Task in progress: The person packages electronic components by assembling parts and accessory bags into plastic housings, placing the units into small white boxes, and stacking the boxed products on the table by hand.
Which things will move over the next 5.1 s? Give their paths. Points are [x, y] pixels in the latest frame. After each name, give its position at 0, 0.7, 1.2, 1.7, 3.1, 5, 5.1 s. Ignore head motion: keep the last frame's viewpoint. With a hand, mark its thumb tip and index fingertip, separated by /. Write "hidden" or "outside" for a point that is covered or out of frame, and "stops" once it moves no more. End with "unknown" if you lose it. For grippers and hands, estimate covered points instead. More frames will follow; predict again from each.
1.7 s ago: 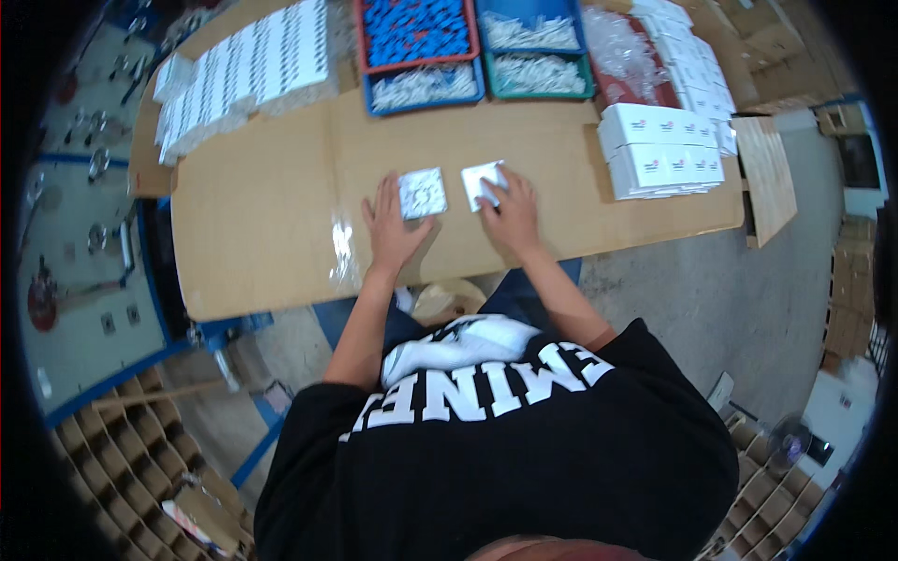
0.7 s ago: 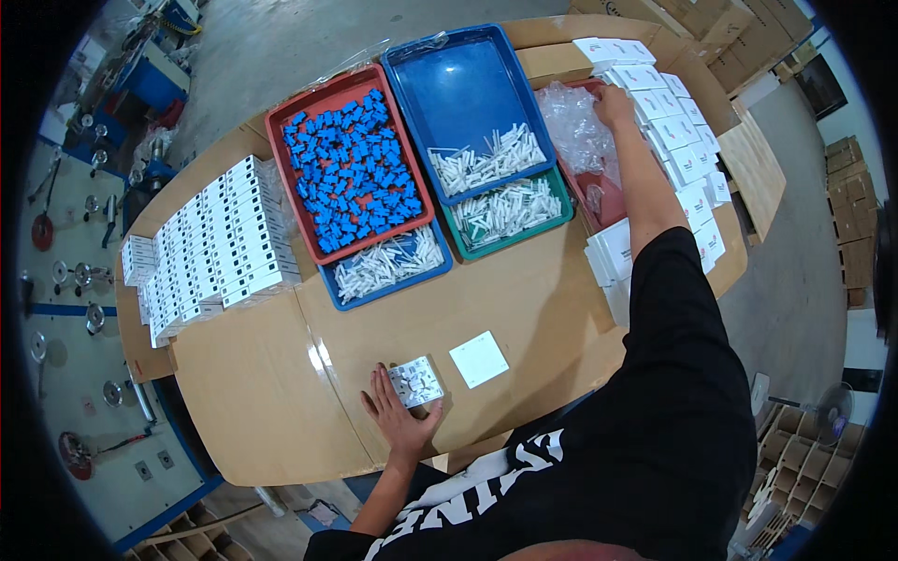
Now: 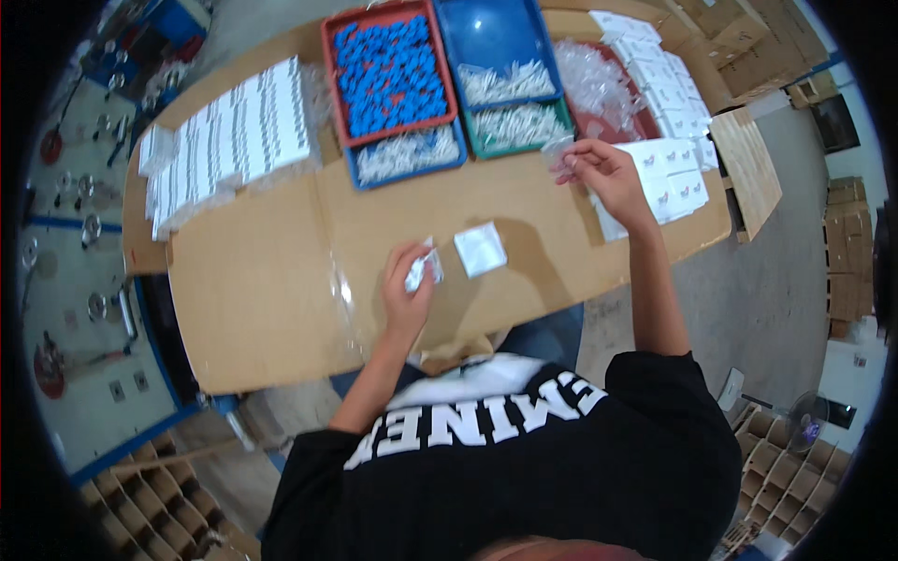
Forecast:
small clear plastic bag: [558, 154] [485, 320] [484, 311] [478, 297] [438, 283] stops
left hand: [432, 269]/[426, 250] [477, 326]/[477, 316] [469, 327]/[461, 322] [459, 308]/[461, 298] [425, 276]/[428, 272] [420, 281]/[423, 273] [421, 282]/[421, 271]
right hand: [573, 159]/[565, 154] [495, 307]/[490, 302] [494, 301]/[488, 299] [489, 279]/[480, 276] [438, 304]/[444, 285] [456, 285]/[452, 278] [458, 287]/[450, 279]

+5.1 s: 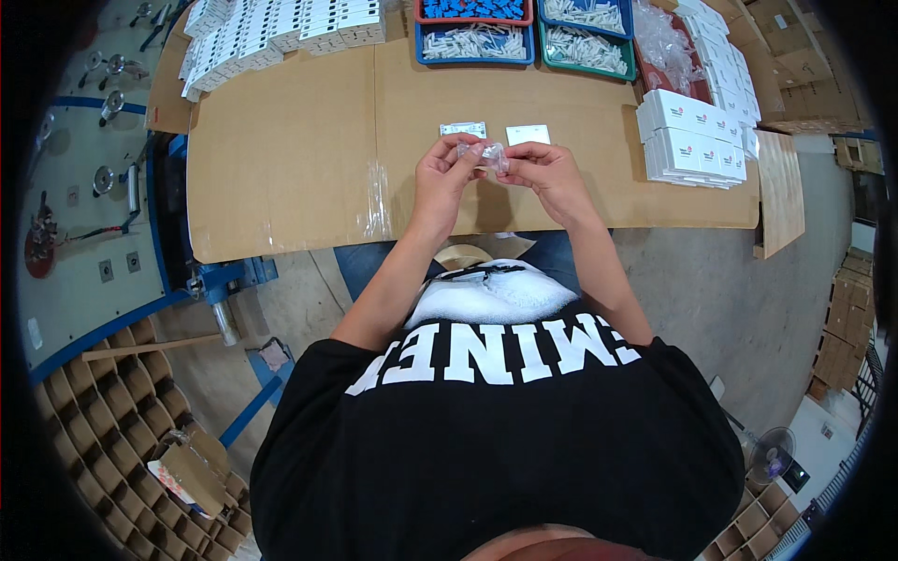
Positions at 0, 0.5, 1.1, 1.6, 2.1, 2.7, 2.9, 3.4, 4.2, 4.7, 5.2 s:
small clear plastic bag: [487, 156] [487, 163] [481, 171] [474, 173] [457, 197] [465, 199] stops
white sleeved screw: hidden hidden hidden hidden hidden hidden hidden hidden [591, 4] [600, 2] [478, 170]
left hand: [474, 147]/[476, 138] [490, 172]/[489, 135] [498, 179]/[502, 156] [479, 173]/[486, 160] [451, 179]/[475, 179] [461, 182]/[488, 187] [467, 181]/[492, 186] [464, 183]/[490, 186] [467, 180]/[493, 183] [459, 185]/[486, 187] [459, 175]/[485, 184]
right hand: [509, 163]/[502, 155] [505, 164]/[496, 159] [507, 154]/[488, 154] [512, 152]/[502, 154] [586, 38]/[582, 34] [557, 20]/[575, 8] [574, 1]/outside [592, 12]/[587, 9] outside/[593, 3] outside [485, 166]/[483, 160]

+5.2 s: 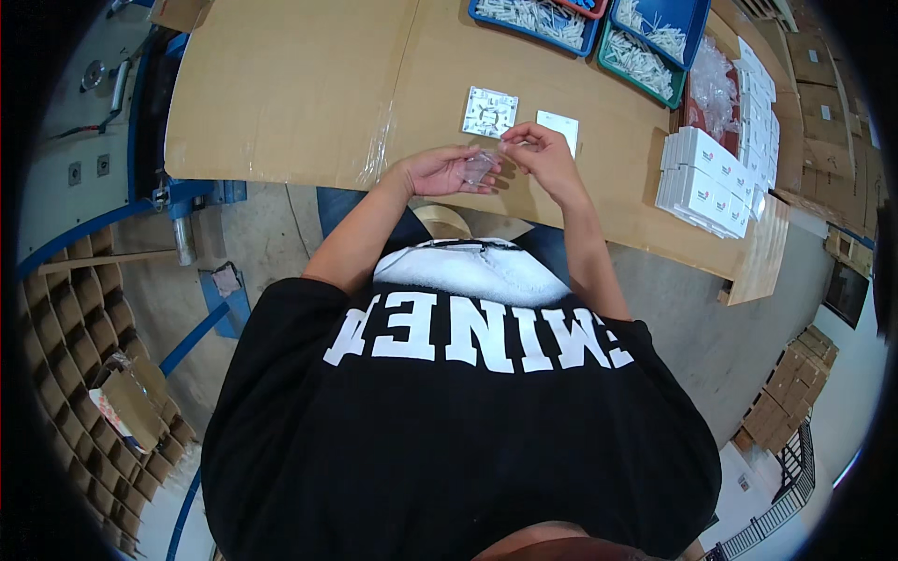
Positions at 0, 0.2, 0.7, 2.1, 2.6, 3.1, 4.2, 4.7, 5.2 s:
small clear plastic bag: [478, 167] [476, 172] [477, 174] [476, 167] [480, 165] [480, 167] [488, 154] [489, 148] [497, 156]
white sleeved screw: [498, 146] [485, 160] hidden hidden hidden hidden hidden hidden hidden
white sleeved screw: hidden hidden hidden [638, 72] [508, 143] [484, 158] hidden hidden hidden
left hand: [475, 144]/[498, 160] [474, 149]/[493, 166] [474, 146]/[495, 157] [474, 149]/[499, 162] [478, 145]/[503, 161] [477, 146]/[498, 158] [482, 154]/[502, 155] [475, 148]/[480, 143] [485, 155]/[490, 153]
right hand: [508, 144]/[507, 137] [497, 160]/[496, 155] [482, 155]/[481, 158] [635, 70]/[640, 70] [527, 139]/[523, 131] [496, 160]/[488, 159] [495, 152]/[493, 147] [503, 148]/[502, 141] [503, 149]/[498, 142]

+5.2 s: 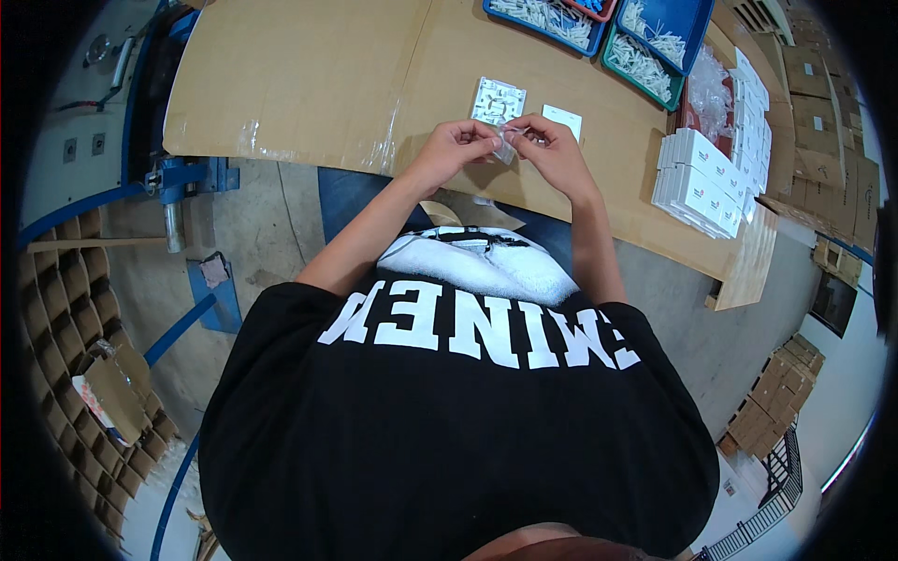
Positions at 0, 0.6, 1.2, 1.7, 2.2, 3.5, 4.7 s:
small clear plastic bag: [505, 143] [495, 147] [496, 140] [487, 135] [458, 136] [468, 127] [467, 128]
white sleeved screw: hidden hidden hidden hidden hidden [586, 16] [476, 111]
left hand: [494, 141]/[498, 140] [496, 131]/[499, 133] [487, 120]/[512, 139] [485, 112]/[503, 136] [445, 117]/[478, 127] [452, 110]/[486, 120] [454, 112]/[482, 124]
right hand: [512, 136]/[506, 130] [509, 142]/[501, 143] [514, 132]/[509, 131] [503, 129]/[497, 124] [552, 37]/[549, 33] [582, 14]/[582, 11] [484, 110]/[480, 107]

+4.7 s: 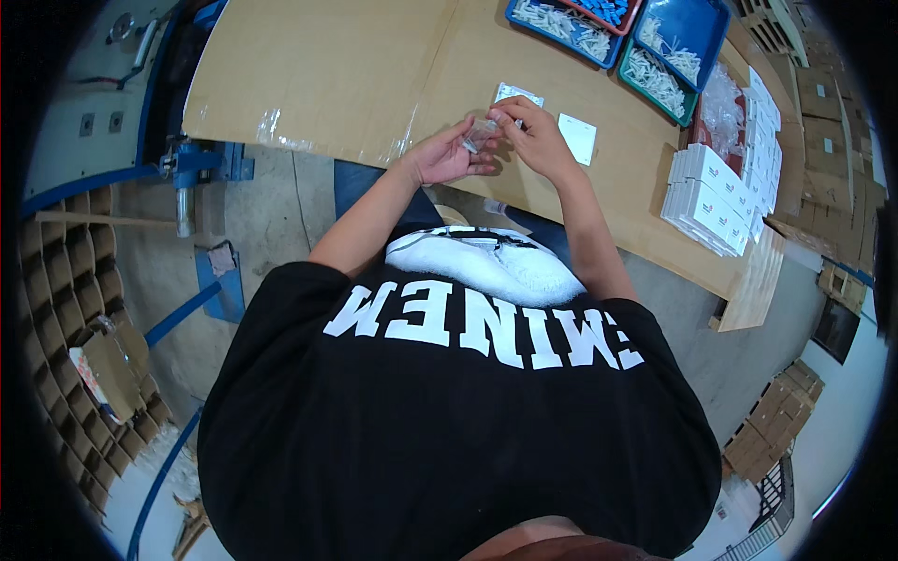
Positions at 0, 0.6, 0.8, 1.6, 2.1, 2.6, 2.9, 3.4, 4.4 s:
small clear plastic bag: [480, 133] [472, 141] [469, 140] [474, 141] [476, 143] [469, 150] [483, 159] [482, 156] [514, 138]
white sleeved screw: hidden hidden [676, 63] [562, 99] [485, 138] hidden hidden hidden hidden
white sleeved screw: hidden hidden hidden hidden hidden hidden hidden [638, 75] [525, 129]
left hand: [467, 118]/[495, 130] [464, 118]/[494, 139] [463, 119]/[493, 141] [467, 123]/[496, 142] [476, 125]/[492, 141] [466, 128]/[490, 141] [477, 136]/[502, 156] [476, 136]/[500, 158] [502, 113]/[528, 134]
right hand: [498, 116]/[493, 113] [681, 72]/[682, 71] [675, 64]/[679, 63] [573, 98]/[574, 93] [497, 139]/[494, 132] [489, 137]/[481, 138] [596, 95]/[593, 92] [638, 80]/[640, 76] [535, 128]/[536, 120]

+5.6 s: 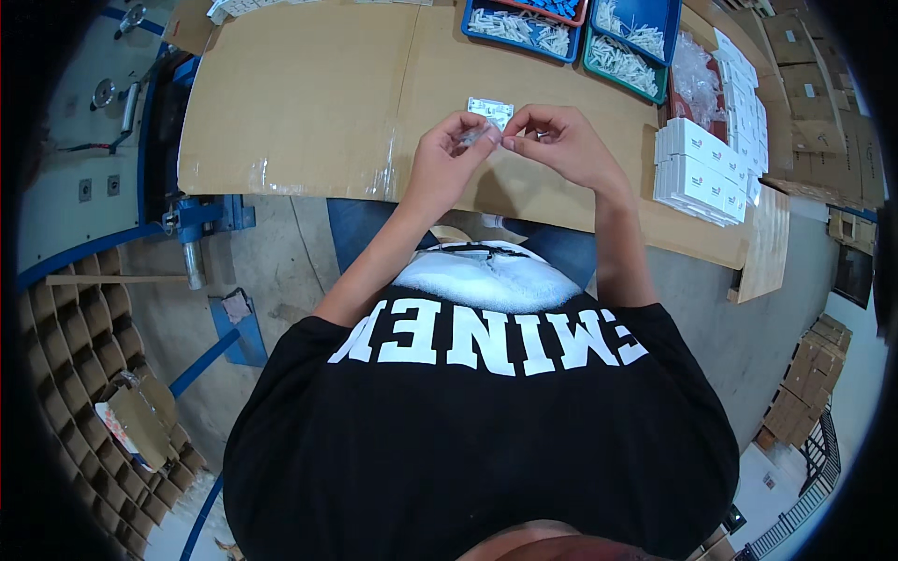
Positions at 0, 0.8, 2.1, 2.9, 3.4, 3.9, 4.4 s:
left hand: [489, 132]/[489, 128] [485, 126]/[484, 118] stops
right hand: [509, 144]/[509, 140] [510, 134]/[510, 112] [514, 125]/[506, 121] [510, 125]/[506, 122] [507, 126]/[505, 121] stops

